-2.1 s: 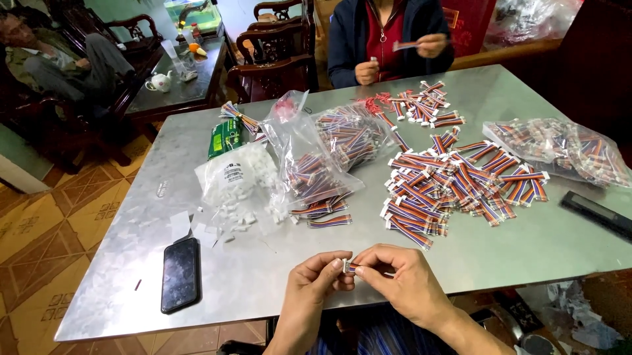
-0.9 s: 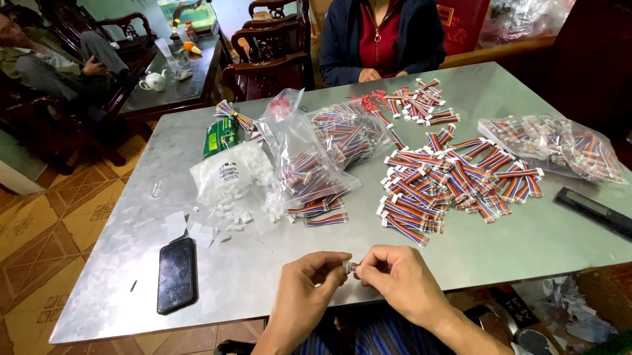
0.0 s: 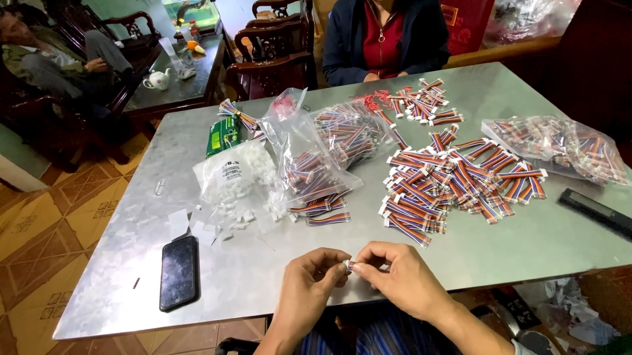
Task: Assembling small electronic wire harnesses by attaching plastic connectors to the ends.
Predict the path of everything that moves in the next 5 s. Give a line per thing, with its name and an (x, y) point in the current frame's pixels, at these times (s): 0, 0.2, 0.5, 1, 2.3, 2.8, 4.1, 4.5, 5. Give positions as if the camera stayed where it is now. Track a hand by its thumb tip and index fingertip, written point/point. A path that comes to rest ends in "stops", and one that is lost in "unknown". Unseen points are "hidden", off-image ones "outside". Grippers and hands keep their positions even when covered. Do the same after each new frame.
multicolored ribbon cable: (357, 266) (356, 267) (356, 267) (358, 267) (350, 267) (350, 264) (404, 231) stops
multicolored ribbon cable: (328, 220) (328, 220) (328, 220) (328, 220) (328, 220) (328, 220) (324, 240) (357, 251) (357, 265)
small white plastic connector: (347, 265) (347, 266) (348, 266) (345, 265) (346, 268) (344, 264) hidden (381, 219) (381, 219)
left hand: (346, 264)/(351, 263) (346, 265)/(352, 263) (345, 266)/(353, 265) (345, 263)/(349, 263) (344, 263)/(344, 278) (340, 258)/(340, 273) (314, 261)/(318, 251) (357, 269)/(342, 255) (360, 292)/(344, 259)
right hand: (354, 267)/(355, 276) (351, 267)/(353, 276) (352, 269)/(354, 276) (351, 270)/(352, 279) (349, 271)/(352, 281) (347, 270)/(351, 280) (373, 247)/(374, 250) (348, 269)/(348, 271) (348, 266)/(356, 273)

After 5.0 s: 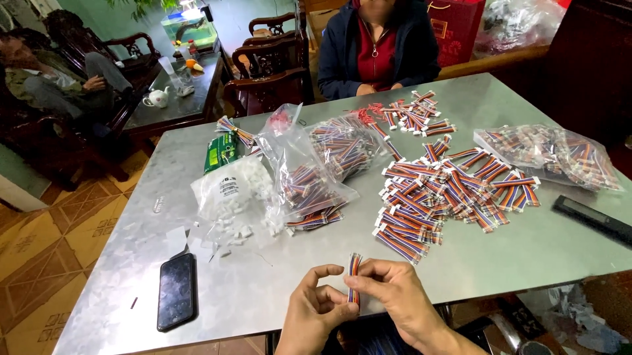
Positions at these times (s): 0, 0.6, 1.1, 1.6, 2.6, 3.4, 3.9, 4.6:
multicolored ribbon cable: (354, 279) (354, 314) (344, 283) (358, 266) (351, 276) (353, 282) (357, 285) (367, 284)
small white plastic connector: hidden hidden hidden hidden (339, 272) (345, 279) stops
left hand: (358, 306)/(342, 273) (349, 285)/(345, 291) (340, 270)/(337, 279) (288, 236)/(293, 231) (335, 268)/(340, 267) (340, 279)/(347, 273) stops
right hand: (345, 280)/(353, 287) (343, 295)/(353, 307) (346, 281)/(346, 288) (359, 267)/(359, 277) (353, 277)/(351, 289) (355, 281)/(360, 295) (354, 287)/(360, 296) (351, 288)/(354, 293)

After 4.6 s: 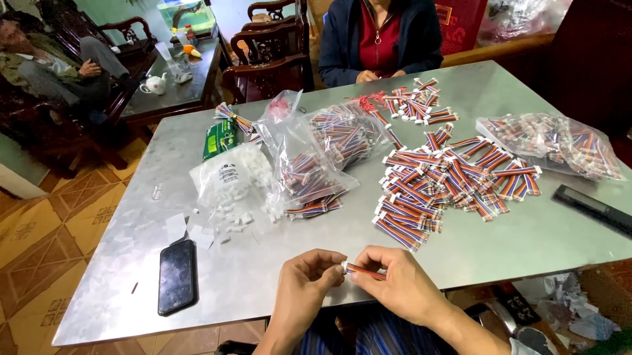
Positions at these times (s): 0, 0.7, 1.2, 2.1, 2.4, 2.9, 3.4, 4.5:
multicolored ribbon cable: (365, 271) (351, 268) (346, 262) hidden hidden hidden hidden hidden
multicolored ribbon cable: hidden hidden hidden (309, 223) (319, 221) (341, 248) (354, 278) (347, 254)
left hand: (342, 267)/(347, 263) (341, 261)/(347, 271) (339, 257)/(341, 273) (305, 242)/(300, 234) (324, 248)/(321, 237) (343, 269)/(342, 277) (350, 288)/(346, 285) (241, 219)/(240, 191)
right hand: (350, 275)/(352, 280) (347, 270)/(348, 283) (343, 266)/(349, 280) (325, 225)/(324, 229) (327, 236)/(327, 238) (337, 266)/(338, 272) (344, 264)/(349, 273) (349, 255)/(347, 263)

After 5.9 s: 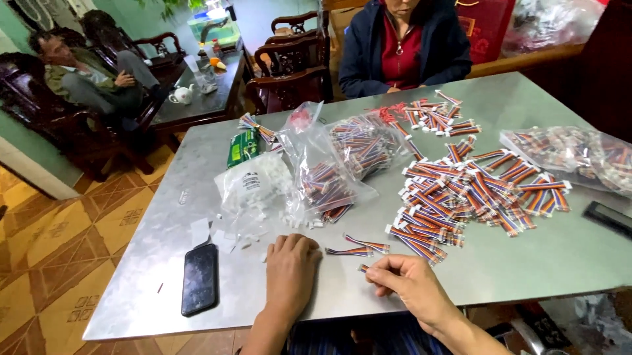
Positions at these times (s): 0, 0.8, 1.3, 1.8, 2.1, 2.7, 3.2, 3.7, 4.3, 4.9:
multicolored ribbon cable: (367, 270) (362, 273) (362, 275) (365, 281) (365, 281) (369, 282) (360, 280) (356, 278) (397, 222) (401, 210)
small white plastic connector: hidden (348, 270) (349, 272) (355, 278) (356, 279) (353, 278) (351, 278) (351, 278) (380, 215) (390, 197)
left hand: (318, 252)/(315, 250) (344, 268)/(352, 259) (347, 269)/(354, 264) (352, 278)/(358, 271) (354, 282)/(359, 273) (351, 279)/(357, 272) (350, 278)/(355, 274) (350, 274)/(356, 285) (371, 281)/(364, 249) (364, 284)/(356, 256)
right hand: (368, 272)/(367, 278) (366, 274)/(360, 279) (363, 275)/(361, 285) (367, 280)/(369, 292) (369, 282)/(369, 294) (365, 285)/(369, 294) (361, 284)/(362, 285) (354, 284)/(355, 297) (391, 227)/(393, 211) (371, 243)/(371, 245)

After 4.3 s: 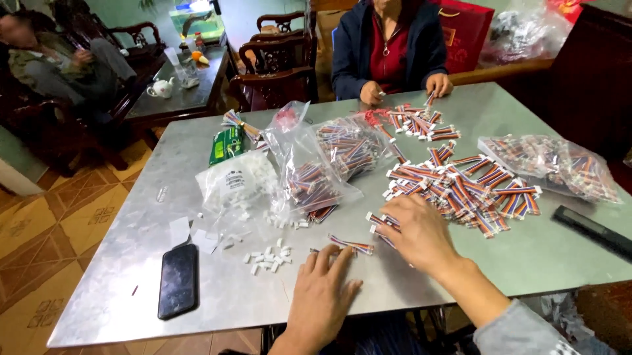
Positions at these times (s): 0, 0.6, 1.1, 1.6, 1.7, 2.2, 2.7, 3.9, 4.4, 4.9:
multicolored ribbon cable: (352, 245) (346, 239) (340, 246) (353, 263) (355, 261) (357, 275) (352, 311) (362, 263) (358, 265) (354, 272)
small white plastic connector: (369, 216) (379, 198) stops
left hand: (359, 282)/(353, 249) (352, 284)/(344, 256) (353, 273)/(348, 255) (355, 285)/(338, 267) (355, 289)/(336, 262) (359, 299)/(342, 259) (345, 279)/(344, 287) (286, 259)/(286, 262) (327, 264)/(326, 260) (339, 263)/(347, 259)
right hand: (378, 227)/(381, 212) (358, 244)/(358, 245) (343, 261)/(347, 262) (348, 280)/(353, 282) (349, 276)/(351, 283) (348, 277)/(353, 285) (339, 290)/(354, 305) (361, 267)/(364, 276) (359, 267)/(359, 276) (357, 272)/(355, 281)

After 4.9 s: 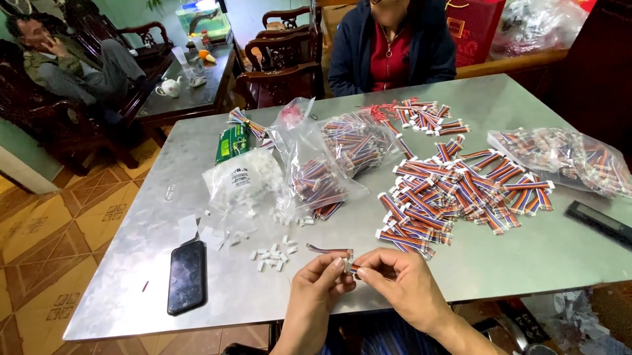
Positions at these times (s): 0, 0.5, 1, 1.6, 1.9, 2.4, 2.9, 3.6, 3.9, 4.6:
multicolored ribbon cable: (357, 269) (359, 273) (360, 276) (361, 273) (362, 274) (367, 278) (355, 276) (351, 275) (354, 279) (388, 202)
multicolored ribbon cable: (330, 251) (330, 251) (330, 251) (330, 251) (330, 251) (330, 251) (330, 251) (330, 251) (330, 251) (343, 248)
small white plastic connector: (347, 265) (349, 270) (350, 275) (351, 272) (352, 273) (348, 273) (348, 277) (347, 279) (357, 251) (376, 195)
left hand: (343, 261)/(350, 256) (348, 265)/(351, 264) (350, 276)/(352, 269) (351, 273)/(354, 269) (353, 273)/(356, 271) (349, 274)/(350, 272) (345, 267)/(350, 278) (343, 267)/(344, 282) (347, 271)/(348, 286) (332, 267)/(337, 262)
right hand: (360, 270)/(358, 279) (360, 272)/(360, 282) (361, 276)/(364, 286) (361, 275)/(357, 280) (359, 274)/(358, 283) (356, 281)/(356, 286) (354, 280)/(354, 291) (350, 280)/(352, 288) (350, 282)/(356, 295) (382, 256)/(381, 245)

